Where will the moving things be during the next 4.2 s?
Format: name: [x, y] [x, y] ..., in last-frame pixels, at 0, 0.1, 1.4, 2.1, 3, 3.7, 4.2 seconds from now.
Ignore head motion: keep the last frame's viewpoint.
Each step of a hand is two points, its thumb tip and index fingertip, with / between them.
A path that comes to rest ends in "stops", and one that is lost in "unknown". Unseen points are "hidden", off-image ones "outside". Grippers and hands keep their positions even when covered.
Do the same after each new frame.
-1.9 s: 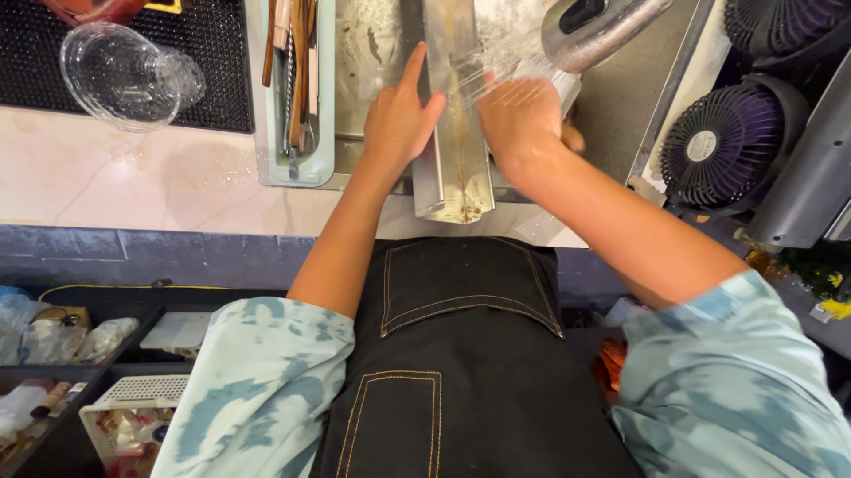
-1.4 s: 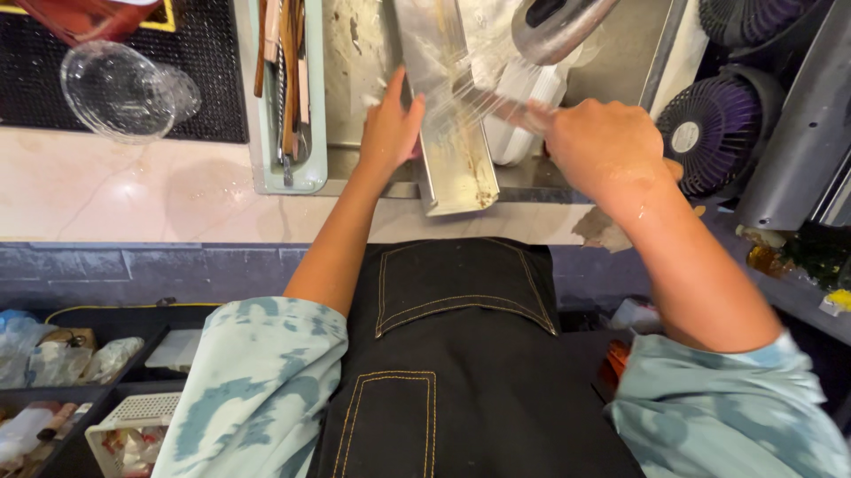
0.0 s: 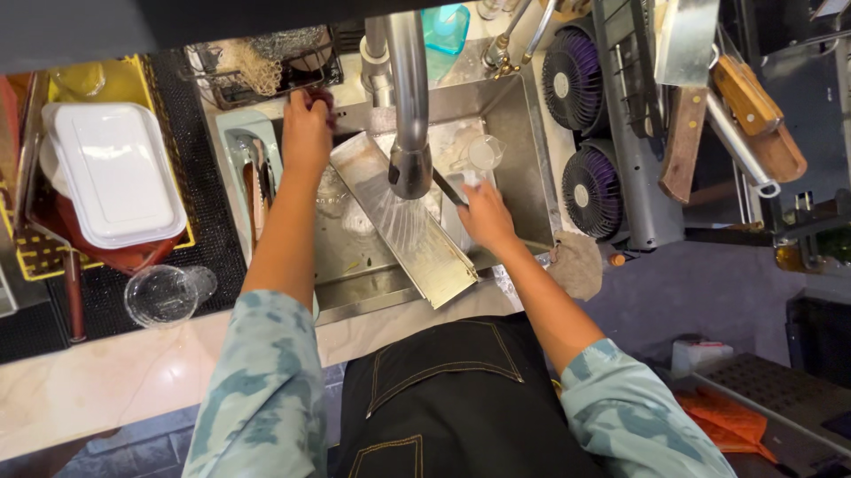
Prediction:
dark red mesh scrubber: [316, 101] [341, 123] [440, 64] [438, 65] [411, 211] hidden hidden
knife with wooden handle: [459, 202] [452, 223] hidden hidden [501, 221] stops
turquoise dish soap bottle: [445, 28] [445, 28] hidden [448, 19] [446, 61] stops
left hand: [323, 121]/[321, 112] [342, 139]/[338, 129] [424, 65]/[430, 30] [428, 31]/outside [397, 91]/[392, 95] [440, 202]/[437, 185] [451, 196]/[457, 182]
right hand: [460, 206]/[462, 179] [437, 190]/[435, 174] [452, 47]/[444, 44] [450, 63]/[441, 43] [427, 192]/[412, 184] [454, 208]/[431, 205] [464, 218]/[448, 205]

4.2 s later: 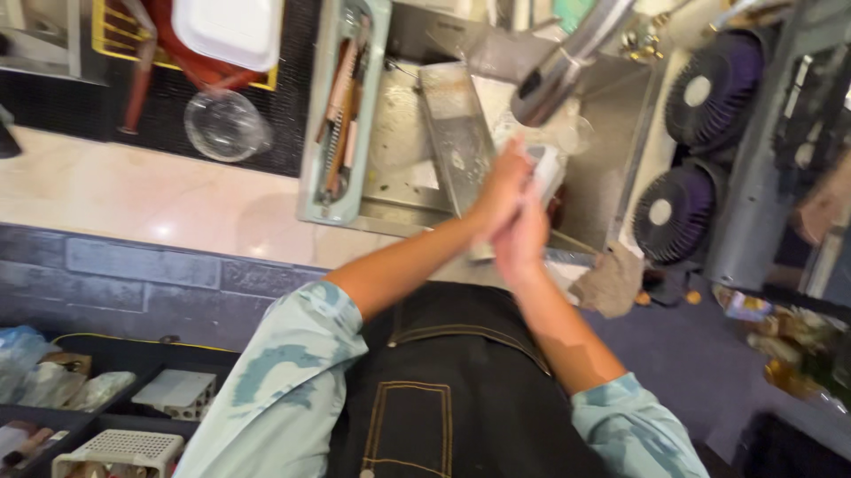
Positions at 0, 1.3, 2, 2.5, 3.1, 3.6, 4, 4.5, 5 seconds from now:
long stainless steel tray: [459, 139] [459, 139] [465, 168] [493, 204] [436, 189] [437, 186] [435, 197] [438, 192] [442, 196]
dark red mesh scrubber: hidden [505, 174] [553, 206] [566, 206] [432, 162] [435, 206] [432, 203] [426, 204] [431, 150]
left hand: [524, 159]/[530, 148] [496, 184]/[501, 152] [451, 185]/[465, 189] [466, 202]/[477, 189] [412, 183]/[407, 163] [425, 174]/[420, 157] [423, 176]/[424, 155] [423, 169]/[420, 148] [423, 162]/[415, 145]
right hand: [532, 186]/[514, 167] [513, 152]/[484, 146] [571, 181]/[558, 177] [591, 192]/[572, 180] [436, 171]/[434, 161] [433, 188]/[436, 180] [421, 176]/[431, 172] [437, 190]/[437, 175] [438, 189]/[423, 167]

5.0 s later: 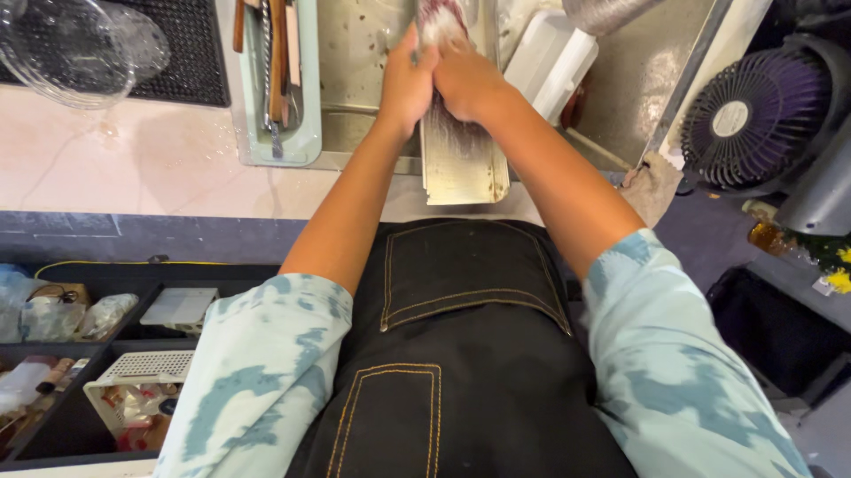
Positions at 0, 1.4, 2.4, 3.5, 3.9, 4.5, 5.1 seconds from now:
long stainless steel tray: [461, 100] [447, 95] [458, 98] [449, 85] [436, 120] [424, 114] [474, 113]
dark red mesh scrubber: [443, 24] [437, 119] [437, 109] [445, 79] [459, 103] [456, 86] [451, 111]
left hand: [432, 44]/[418, 15] [431, 43]/[419, 24] [448, 50]/[443, 21] [426, 33]/outside [461, 77]/[480, 38] [351, 122]/[347, 114] [447, 225]/[479, 207]
right hand: [453, 84]/[432, 51] [442, 130]/[430, 115] [438, 122]/[448, 108] [454, 78]/[471, 64] [461, 104]/[467, 91] [472, 95]/[479, 84] [445, 88]/[427, 84]

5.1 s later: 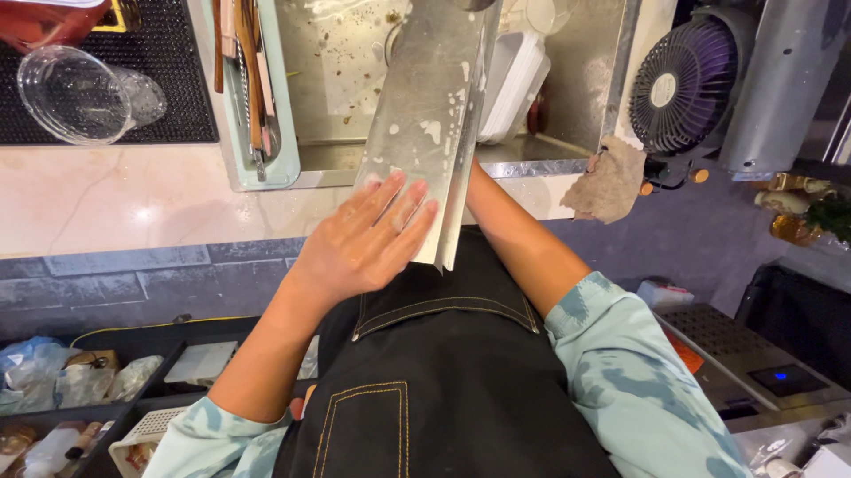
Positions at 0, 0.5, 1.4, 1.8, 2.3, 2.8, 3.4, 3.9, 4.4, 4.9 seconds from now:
long stainless steel tray: [428, 126] [418, 131] [413, 133] [409, 135] [408, 127] [415, 115] [418, 115] [418, 118] [409, 126] [404, 125]
dark red mesh scrubber: [422, 134] [421, 153] [385, 190] [384, 194] [395, 170] [383, 182] [381, 215] [385, 209] [409, 161] [395, 167]
left hand: [405, 223]/[428, 201] [349, 157]/[350, 134] [337, 178]/[352, 144] [332, 174]/[351, 140] [346, 146]/[368, 105] [359, 133]/[384, 94] [362, 137]/[382, 99] [361, 138]/[383, 101] [354, 143]/[374, 105] [342, 141]/[359, 101]
right hand: [409, 112]/[393, 111] [425, 138]/[415, 132] [401, 181]/[381, 165] [399, 187]/[383, 169] [402, 170]/[389, 144] [390, 192]/[382, 168] [391, 228]/[377, 200] [404, 199]/[389, 196] [410, 165]/[402, 144] [407, 181]/[386, 177]

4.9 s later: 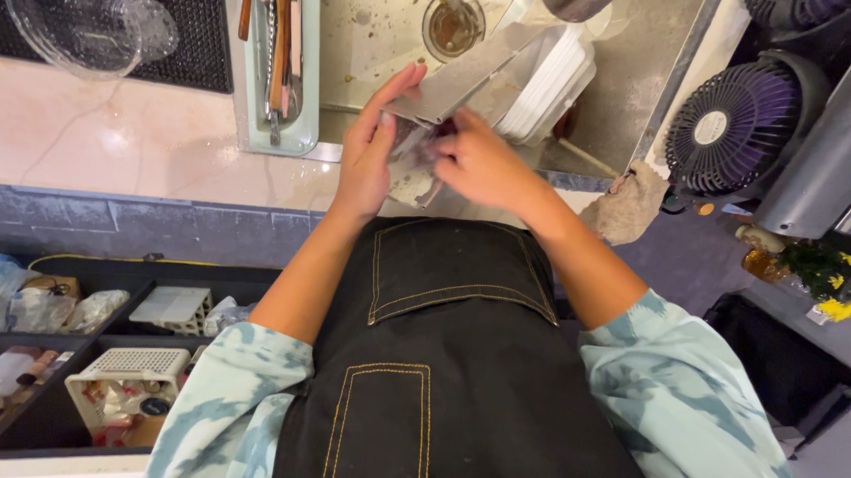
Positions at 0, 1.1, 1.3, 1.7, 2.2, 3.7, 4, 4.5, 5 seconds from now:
long stainless steel tray: [459, 104] [469, 104] [473, 100] [472, 97] [477, 94] [418, 119] [436, 114] [412, 117] [425, 96]
dark red mesh scrubber: [431, 146] [435, 150] [414, 171] [410, 176] [429, 161] [418, 123] [367, 168] [467, 120] [477, 86]
left hand: [392, 110]/[414, 69] [411, 121]/[428, 77] [408, 119]/[424, 73] [412, 122]/[426, 73] [417, 125]/[433, 75] [345, 111]/[372, 79] [347, 110]/[374, 80] [342, 113]/[354, 73] [334, 102]/[335, 76]
right hand: [441, 162]/[420, 155] [440, 158]/[432, 148] [429, 184]/[423, 179] [420, 185]/[418, 185] [429, 168]/[418, 165] [416, 132]/[410, 123] [383, 172]/[367, 157] [473, 123]/[478, 118] [492, 79]/[497, 77]

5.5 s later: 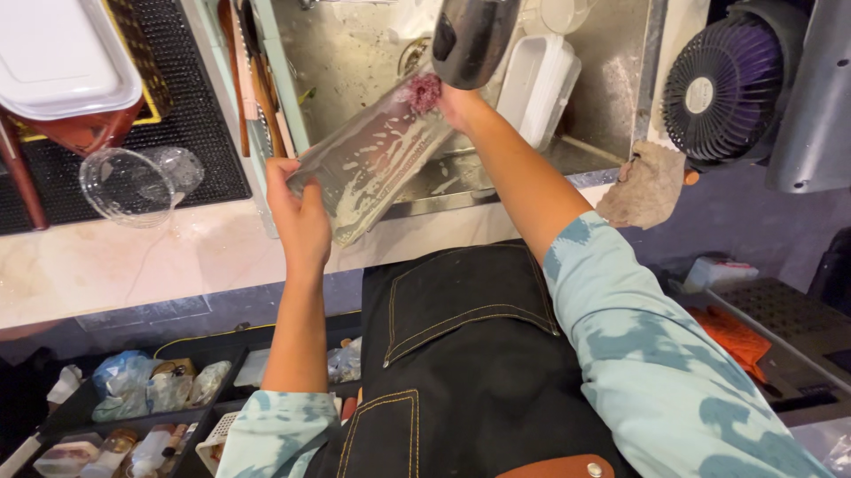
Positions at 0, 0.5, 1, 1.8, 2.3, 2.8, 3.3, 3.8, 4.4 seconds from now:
long stainless steel tray: [379, 149] [378, 148] [382, 142] [381, 156] [386, 138] [391, 133] [405, 137] [400, 133] [384, 143]
dark red mesh scrubber: [423, 93] [426, 89] [374, 148] [390, 133] [353, 188] [339, 192] [350, 185] [373, 167] [401, 114]
left hand: [316, 182]/[302, 168] [311, 184]/[298, 169] [307, 185]/[298, 169] [308, 192]/[278, 149] [270, 182]/[310, 150] [282, 175]/[334, 157] [310, 187]/[347, 171] [324, 198]/[350, 179] [331, 177]/[327, 156]
right hand: [436, 52]/[422, 61] [425, 105]/[410, 94] [399, 146]/[357, 131] [389, 139]/[379, 103] [360, 186]/[350, 179] [343, 159]/[329, 168] [343, 118]/[325, 151] [394, 106]/[361, 131] [416, 80]/[388, 89]

